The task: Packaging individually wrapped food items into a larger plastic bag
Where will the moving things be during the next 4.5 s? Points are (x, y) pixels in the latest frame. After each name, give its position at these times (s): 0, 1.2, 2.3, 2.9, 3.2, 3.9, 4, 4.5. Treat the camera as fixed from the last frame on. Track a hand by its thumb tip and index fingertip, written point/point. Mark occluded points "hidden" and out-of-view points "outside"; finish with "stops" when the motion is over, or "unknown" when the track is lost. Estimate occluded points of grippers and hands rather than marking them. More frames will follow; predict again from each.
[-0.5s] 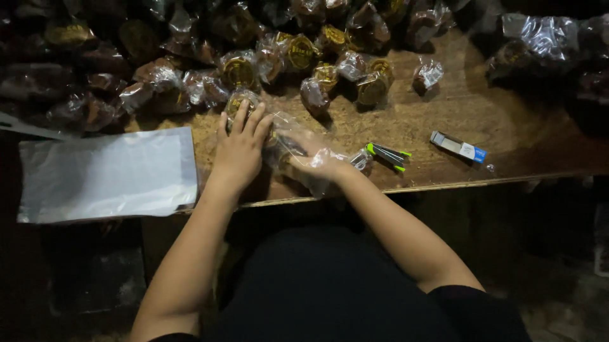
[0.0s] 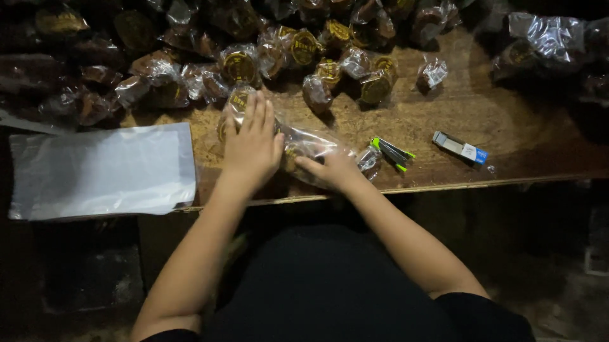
clear plastic bag of wrapped cakes: (284, 143) (276, 137) (280, 132) (284, 133) (283, 132) (286, 126) (292, 127) (324, 206)
wrapped round brown cake with gold label: (317, 93) (347, 103) hidden hidden hidden hidden hidden hidden
left hand: (280, 137)/(270, 105) (322, 169)/(323, 163) (329, 172)/(340, 122) (307, 171)/(306, 116) (308, 150)/(311, 118) (315, 168)/(308, 134) (303, 135)/(307, 122) (313, 209)/(342, 214)
right hand: (296, 161)/(307, 152) (339, 118)/(338, 94) (329, 115)/(318, 121) (308, 150)/(311, 134) (314, 170)/(307, 152) (335, 170)/(332, 162) (324, 177)/(323, 170) (344, 205)/(329, 209)

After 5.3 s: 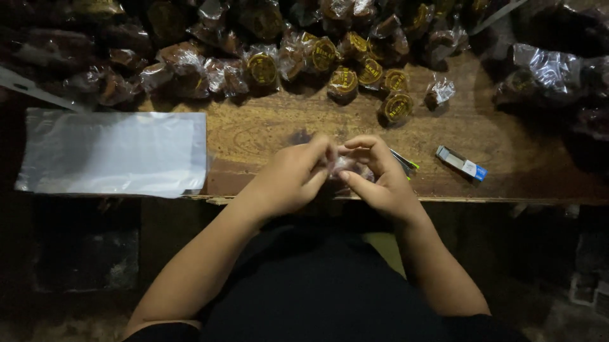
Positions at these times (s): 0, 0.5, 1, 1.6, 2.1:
clear plastic bag of wrapped cakes: (341, 171) (331, 170) (321, 159) (324, 170) (316, 164)
green and black stapler: (403, 162) (403, 162) (411, 144) (336, 206) (346, 169)
left hand: (329, 174)/(331, 160) (323, 178)/(329, 164) (316, 183)/(313, 145) (317, 190)/(321, 163) (317, 179)/(310, 158)
right hand: (346, 175)/(351, 142) (341, 175)/(334, 168) (400, 151)/(402, 137) (311, 191)/(323, 190) (328, 157)/(334, 166)

